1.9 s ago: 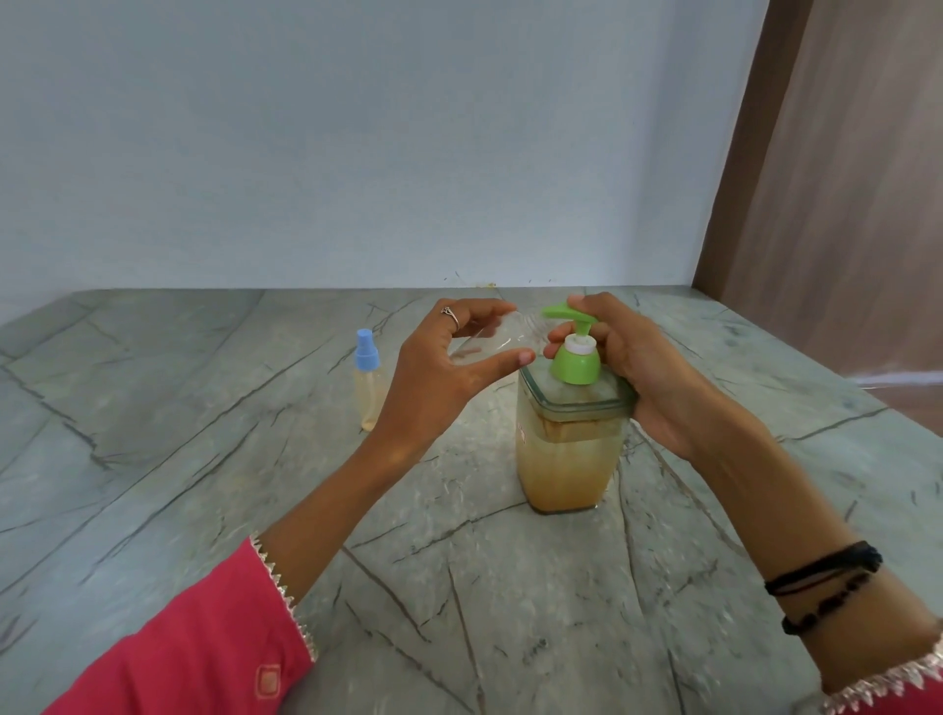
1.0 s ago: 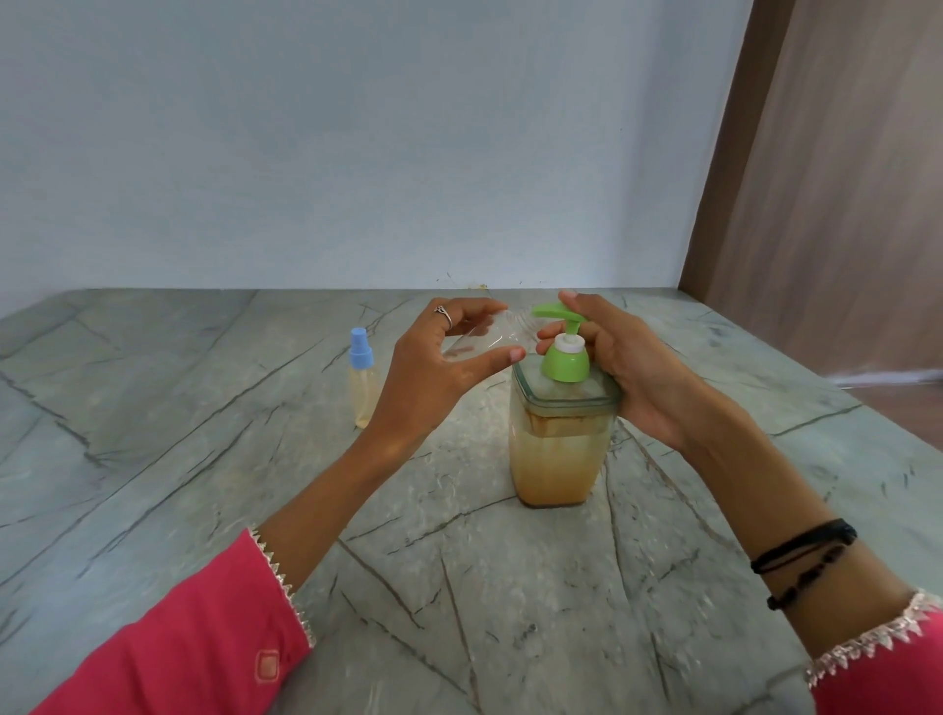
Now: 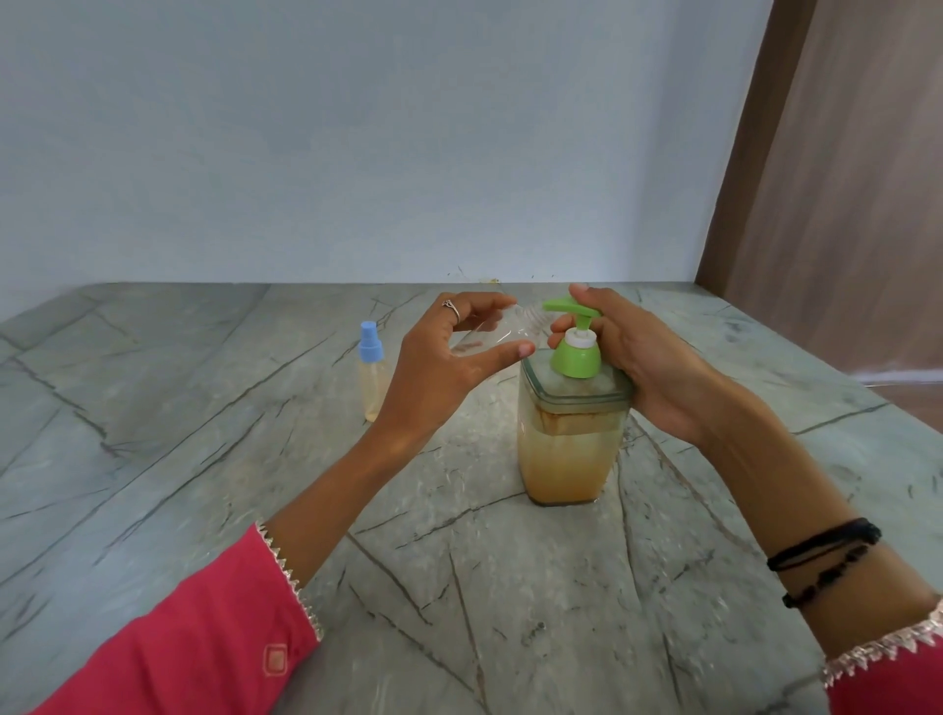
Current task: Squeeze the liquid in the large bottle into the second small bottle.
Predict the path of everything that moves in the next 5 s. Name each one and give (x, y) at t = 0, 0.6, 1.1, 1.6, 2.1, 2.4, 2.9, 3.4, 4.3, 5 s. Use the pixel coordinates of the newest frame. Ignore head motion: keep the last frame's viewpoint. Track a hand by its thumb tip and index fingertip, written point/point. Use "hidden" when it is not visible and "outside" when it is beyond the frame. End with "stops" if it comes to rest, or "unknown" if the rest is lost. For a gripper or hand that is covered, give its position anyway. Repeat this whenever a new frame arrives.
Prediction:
right hand: (565, 286)/(543, 321) (564, 296)/(543, 314) (578, 315)/(566, 302) (551, 330)/(578, 324) (553, 335)/(575, 301) (555, 321)/(576, 315) (549, 328)/(570, 301) (552, 330)/(575, 325) (560, 332)/(568, 329) (553, 332)/(570, 308)

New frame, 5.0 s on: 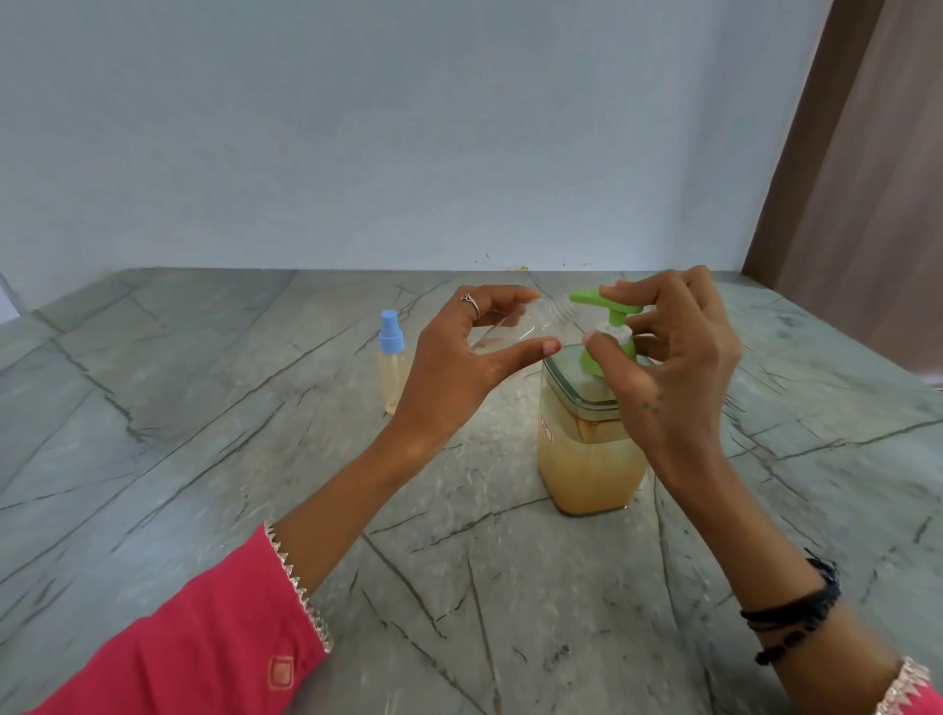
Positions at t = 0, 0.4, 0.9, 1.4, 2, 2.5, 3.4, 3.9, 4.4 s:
right hand: (587, 326)/(609, 300) (588, 318)/(605, 323) (593, 324)/(614, 291) (570, 357)/(592, 282) (573, 330)/(596, 305) (576, 333)/(595, 290) (578, 332)/(601, 288) (576, 329)/(606, 308) (577, 328)/(607, 287)

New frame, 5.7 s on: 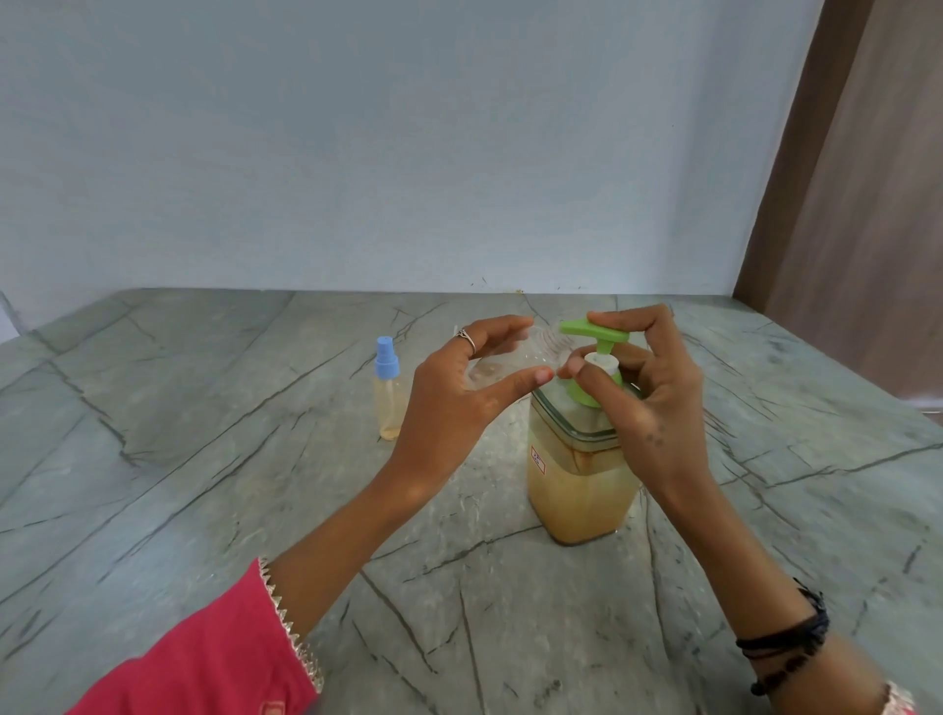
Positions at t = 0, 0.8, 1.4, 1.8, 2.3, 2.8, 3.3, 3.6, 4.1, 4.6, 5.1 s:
right hand: (567, 353)/(594, 322) (556, 368)/(591, 318) (563, 365)/(591, 337) (566, 362)/(591, 317) (567, 362)/(589, 341) (568, 361)/(592, 319) (584, 352)/(592, 313) (575, 358)/(593, 315) (563, 356)/(592, 339) (570, 353)/(595, 318) (568, 352)/(597, 350)

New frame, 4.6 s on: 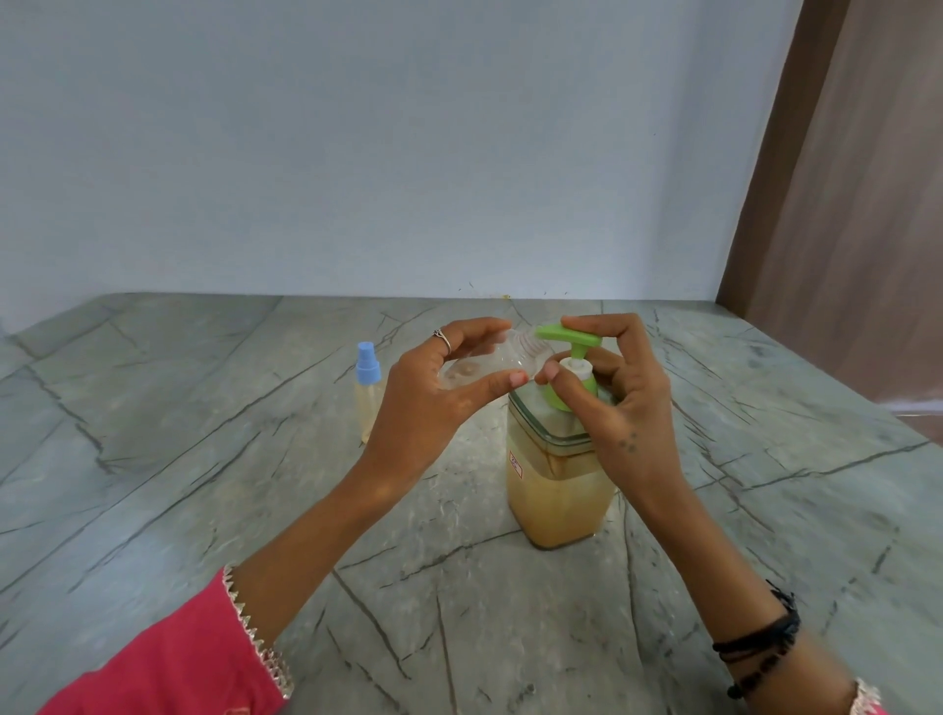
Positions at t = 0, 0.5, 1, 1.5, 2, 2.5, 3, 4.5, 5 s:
right hand: (546, 359)/(567, 324) (544, 357)/(572, 356) (574, 349)/(563, 324) (575, 350)/(564, 343) (569, 354)/(567, 304) (581, 338)/(553, 329) (582, 353)/(554, 329) (537, 379)/(564, 318) (541, 356)/(565, 345)

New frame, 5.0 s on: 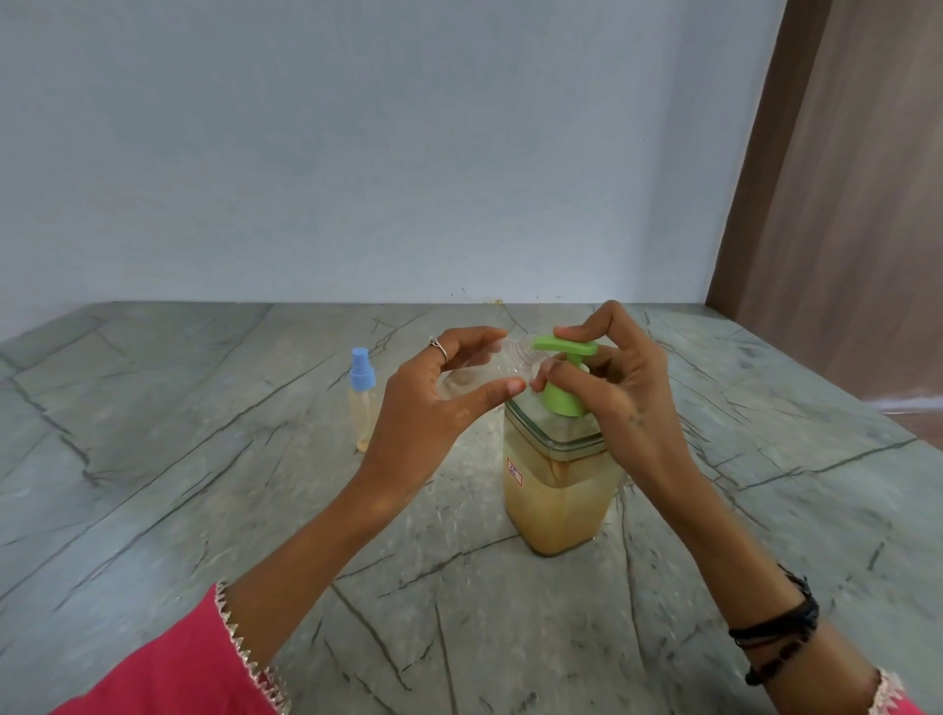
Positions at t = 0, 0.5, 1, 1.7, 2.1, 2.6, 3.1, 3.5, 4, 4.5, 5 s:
right hand: (540, 360)/(563, 349) (532, 371)/(561, 327) (531, 375)/(560, 336) (536, 374)/(561, 328) (535, 371)/(560, 338) (539, 369)/(567, 354) (538, 368)/(558, 336) (542, 369)/(566, 349) (532, 370)/(558, 328) (535, 369)/(559, 332) (538, 367)/(561, 341)

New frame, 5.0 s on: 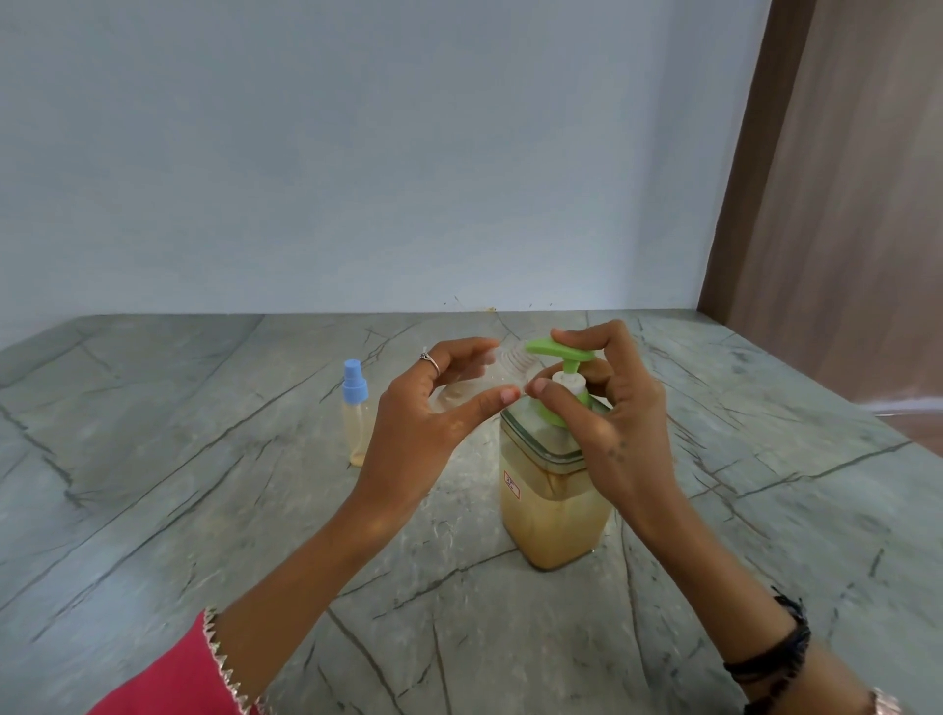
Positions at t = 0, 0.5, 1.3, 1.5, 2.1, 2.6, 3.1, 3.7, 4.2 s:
right hand: (533, 377)/(555, 351) (561, 364)/(546, 336) (575, 362)/(555, 326) (579, 356)/(552, 327) (594, 343)/(551, 356) (580, 358)/(552, 344) (585, 332)/(558, 367) (598, 352)/(552, 346) (590, 338)/(551, 344)

